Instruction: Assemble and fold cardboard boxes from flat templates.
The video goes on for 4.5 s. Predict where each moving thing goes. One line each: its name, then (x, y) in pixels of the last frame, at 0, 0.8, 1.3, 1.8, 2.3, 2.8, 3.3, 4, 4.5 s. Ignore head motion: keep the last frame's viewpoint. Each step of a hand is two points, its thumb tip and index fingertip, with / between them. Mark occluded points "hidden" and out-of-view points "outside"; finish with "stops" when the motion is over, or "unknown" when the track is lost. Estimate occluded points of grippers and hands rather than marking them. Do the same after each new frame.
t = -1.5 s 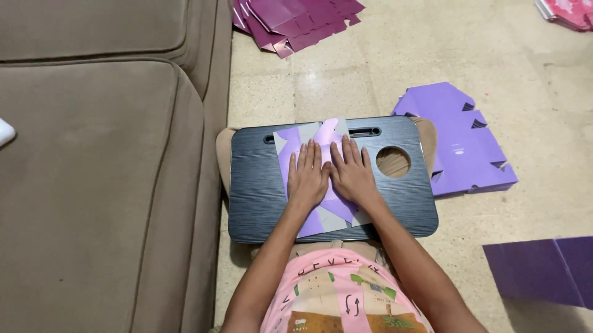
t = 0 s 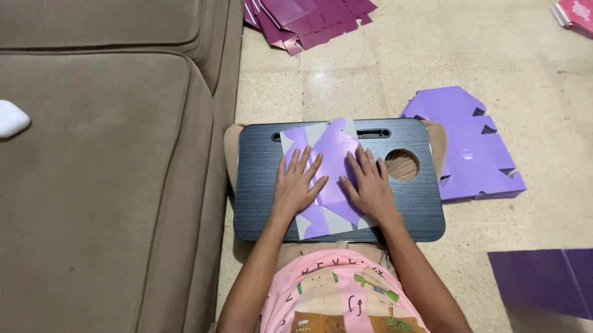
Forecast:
purple and grey cardboard box template: (328, 178) (359, 163) (333, 145) (330, 146) stops
left hand: (327, 177)/(321, 154) (324, 183)/(316, 168) (333, 189)/(317, 172) (295, 177)/(283, 166) (279, 193)/(287, 192) (308, 197)/(320, 173) (318, 217)/(321, 176) (322, 216)/(329, 204) (325, 227)/(333, 209)
right hand: (338, 178)/(347, 153) (427, 163)/(454, 150) (417, 172)/(422, 167) (383, 188)/(396, 175) (397, 194)/(400, 184) (371, 202)/(371, 171) (366, 221)/(347, 214) (353, 229)/(335, 219) (347, 231)/(335, 216)

